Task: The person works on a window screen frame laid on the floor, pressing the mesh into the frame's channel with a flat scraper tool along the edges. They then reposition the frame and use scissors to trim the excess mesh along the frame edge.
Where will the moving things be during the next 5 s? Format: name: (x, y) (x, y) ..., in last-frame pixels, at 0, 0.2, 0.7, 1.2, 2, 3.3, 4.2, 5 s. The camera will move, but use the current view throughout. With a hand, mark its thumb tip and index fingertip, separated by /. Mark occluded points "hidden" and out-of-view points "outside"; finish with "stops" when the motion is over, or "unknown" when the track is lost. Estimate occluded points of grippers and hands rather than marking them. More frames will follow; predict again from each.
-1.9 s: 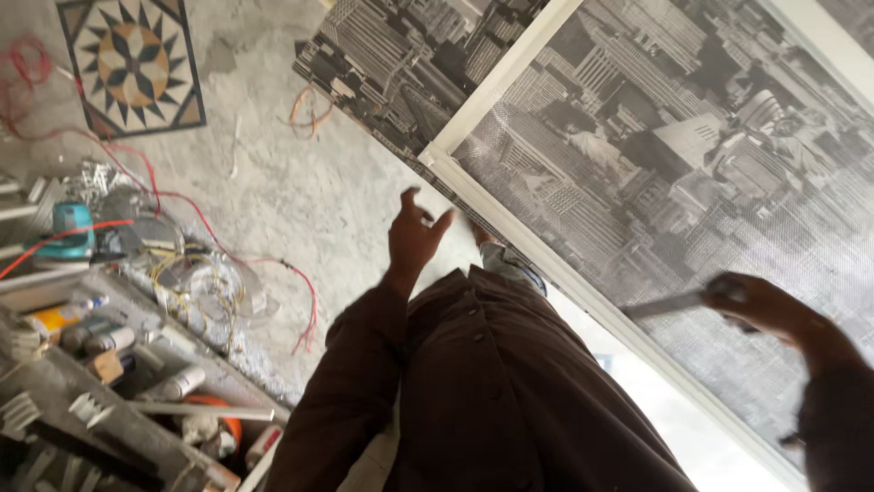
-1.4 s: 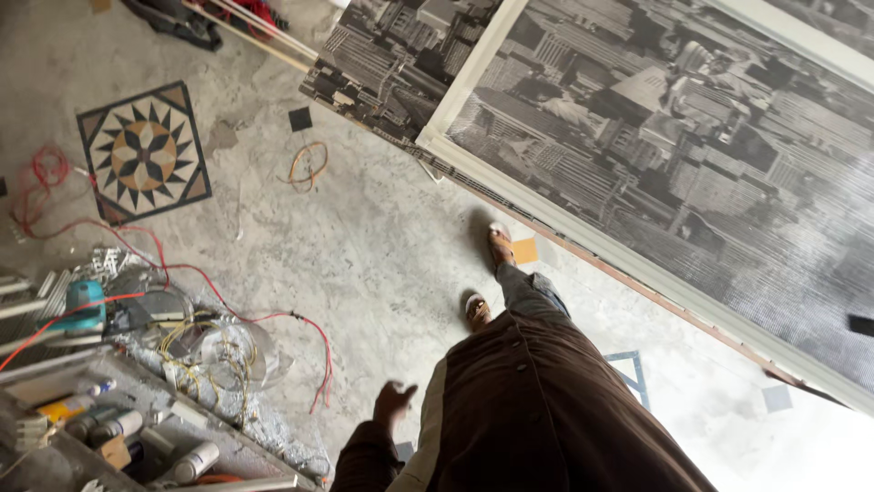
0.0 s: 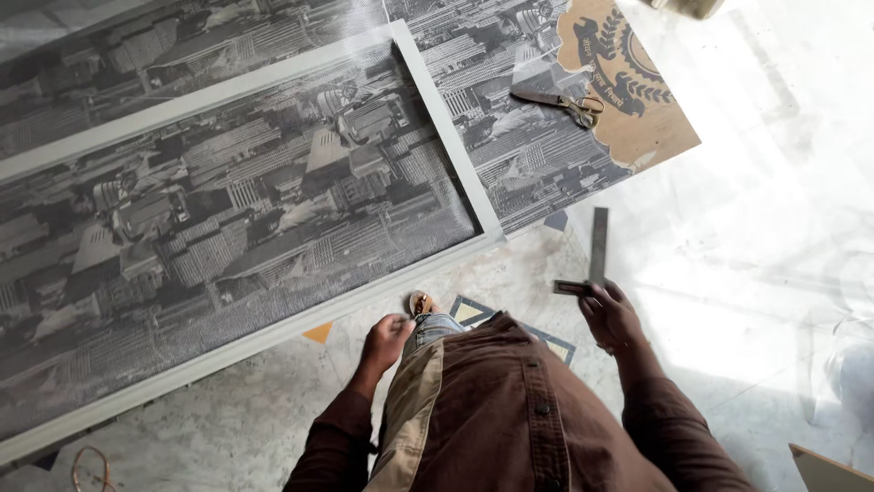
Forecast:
metal try square with dark handle: (597, 260) (578, 219) (637, 107) (626, 114) stops
aluminium window screen frame: (218, 225) (218, 225) (218, 225) (236, 266) (257, 268) (265, 208) (221, 362) (124, 352)
sheet of grey wire mesh: (178, 116) (178, 116) (178, 116) (233, 187) (241, 169) (238, 105) (269, 173) (300, 183)
left hand: (417, 318)/(412, 313) (439, 282)/(448, 287) (461, 248)/(456, 256) (463, 250)/(464, 260) (463, 270)/(452, 291) (467, 274)/(476, 283) outside outside
right hand: (601, 280)/(593, 275) (590, 234)/(586, 227) (643, 113)/(647, 105) (571, 113)/(564, 99) (508, 95)/(502, 86) outside (464, 160)/(466, 161) (457, 271)/(464, 279)

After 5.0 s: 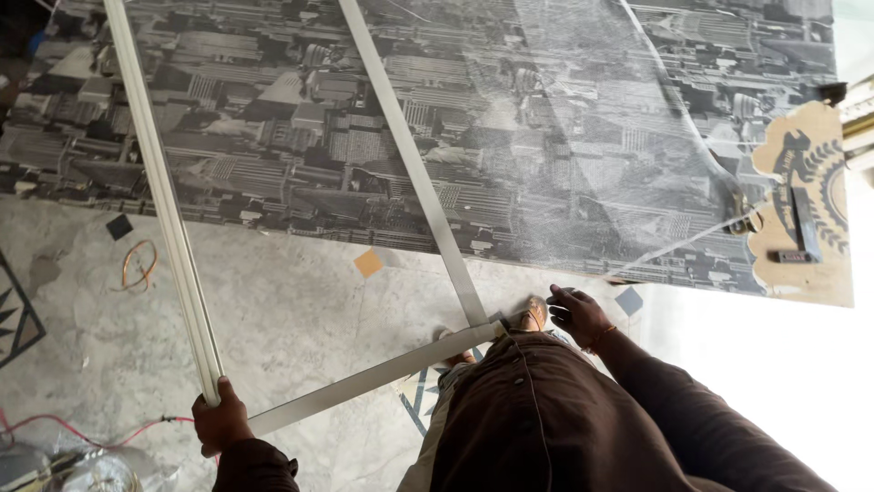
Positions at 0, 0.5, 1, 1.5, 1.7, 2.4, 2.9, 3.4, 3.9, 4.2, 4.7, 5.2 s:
large scissors with brass handles: (733, 198) (733, 198) (733, 198) (723, 217) (714, 274) (627, 366) (522, 391) (508, 382) (506, 377) (498, 371) (491, 360) (494, 359)
aluminium window screen frame: (273, 178) (309, 179) (339, 195) (339, 195) (339, 195) (339, 195) (321, 296) (316, 291) (319, 295) stops
sheet of grey wire mesh: (478, 130) (512, 143) (508, 150) (508, 150) (508, 150) (508, 150) (526, 256) stops
left hand: (224, 372)/(205, 392) (284, 383)/(245, 401) (440, 416)/(432, 418) (473, 436)/(461, 438) (490, 447)/(485, 450) (451, 368)/(444, 358) (476, 329)/(469, 316) (477, 321)/(469, 309) (478, 334)/(466, 321) (474, 329)/(466, 324) stops
right hand: (551, 283)/(549, 294) (596, 322)/(596, 317) (745, 231)/(753, 219) (707, 249)/(723, 245) (700, 298)/(692, 296) (622, 398)/(612, 392) (533, 426)/(528, 430) (518, 412)/(515, 422) (517, 409)/(512, 417) (505, 409)/(513, 407) (495, 397)/(507, 399) (496, 398)/(504, 397)

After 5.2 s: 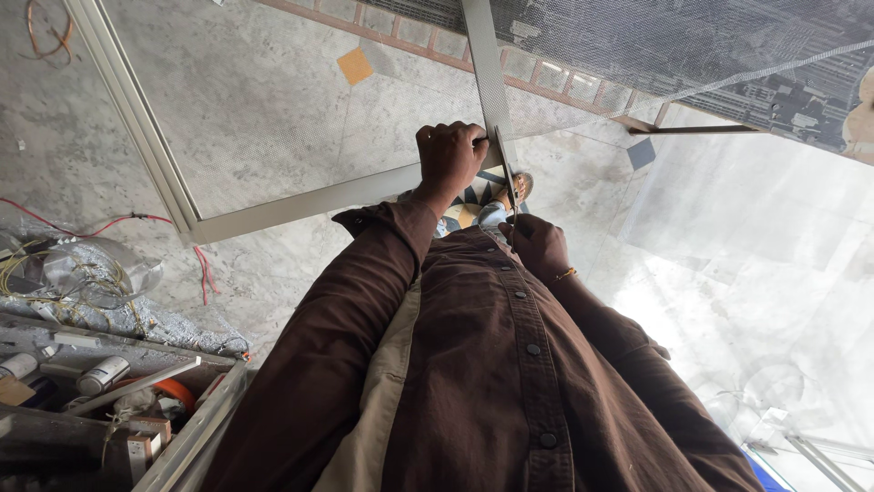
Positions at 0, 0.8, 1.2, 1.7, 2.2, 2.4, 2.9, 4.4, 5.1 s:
large scissors with brass handles: (508, 184) (508, 169) (503, 151) (502, 153) (500, 142) (498, 138) (496, 123) (488, 86) (484, 67)
aluminium window screen frame: (289, 66) (296, 68) (292, 68) (285, 69) (286, 65) (293, 64) (295, 65) (283, 39) (276, 31)
sheet of grey wire mesh: (587, 48) (600, 39) (605, 32) (608, 25) (609, 4) outside outside outside outside
left hand: (486, 141)/(478, 138) (487, 145)/(481, 142) (485, 146)/(480, 144) (484, 149)/(480, 147) (482, 151)/(478, 146) (477, 148)/(475, 144) (473, 160)/(469, 145) (475, 170)/(469, 154) (475, 176)/(468, 159)
right hand: (503, 227)/(510, 227) (506, 203)/(502, 216) (502, 186)/(495, 198) (498, 188)/(497, 204) (498, 177)/(493, 189) (499, 174)/(492, 187) (503, 155)/(490, 174) (490, 115)/(484, 138) (490, 95)/(482, 122)

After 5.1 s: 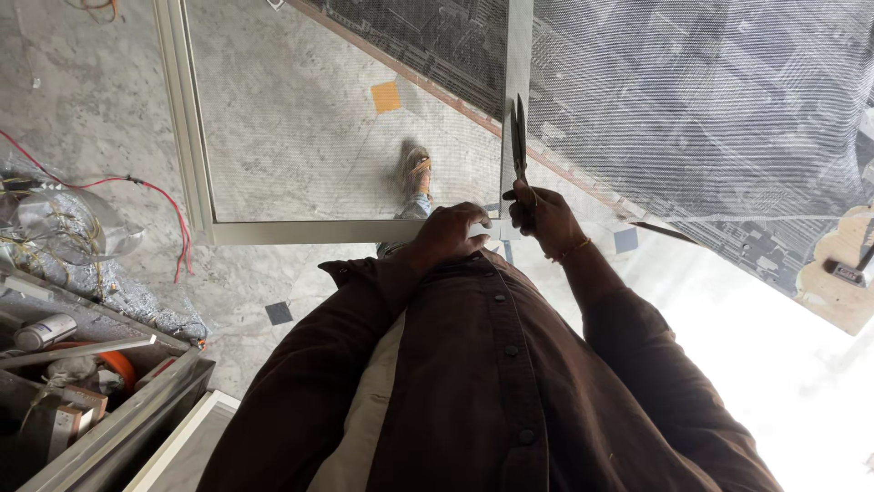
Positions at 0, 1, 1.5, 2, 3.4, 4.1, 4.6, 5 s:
large scissors with brass handles: (520, 159) (519, 103) (521, 87) (522, 62) outside outside outside outside
aluminium window screen frame: (350, 79) (348, 70) (350, 61) (348, 54) (340, 16) (338, 15) (340, 2) outside
sheet of grey wire mesh: (642, 98) (645, 85) (643, 78) (647, 75) (652, 48) (649, 44) (655, 31) (654, 26)
right hand: (520, 183)/(507, 201) (517, 128)/(505, 152) (516, 110)/(504, 138) (516, 87)/(506, 117) (515, 18)/(504, 52) outside outside outside

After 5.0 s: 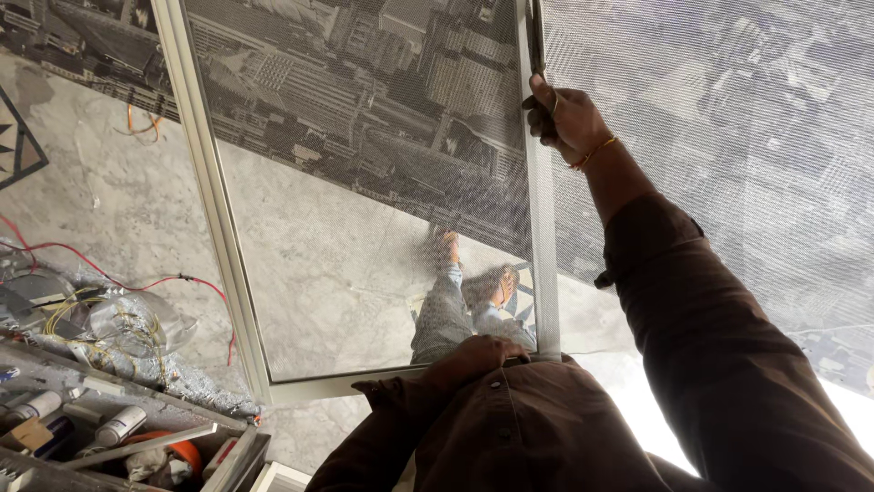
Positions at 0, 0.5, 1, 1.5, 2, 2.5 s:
large scissors with brass handles: (538, 55) (536, 29) (535, 5) outside outside outside
aluminium window screen frame: (363, 150) (361, 142) (360, 139) (360, 136) (361, 131) (362, 116)
sheet of grey wire mesh: (676, 157) (683, 146) (689, 137) (694, 124) (714, 113) (725, 86)
left hand: (522, 371)/(525, 358) (518, 362)/(525, 357) (519, 365)/(524, 357) (523, 366)/(525, 359) (522, 363)/(524, 351) (426, 146)/(411, 124)
right hand: (535, 77)/(527, 111) (533, 51)/(526, 89) (530, 21)/(525, 61) outside/(524, 32) outside/(524, 3) outside

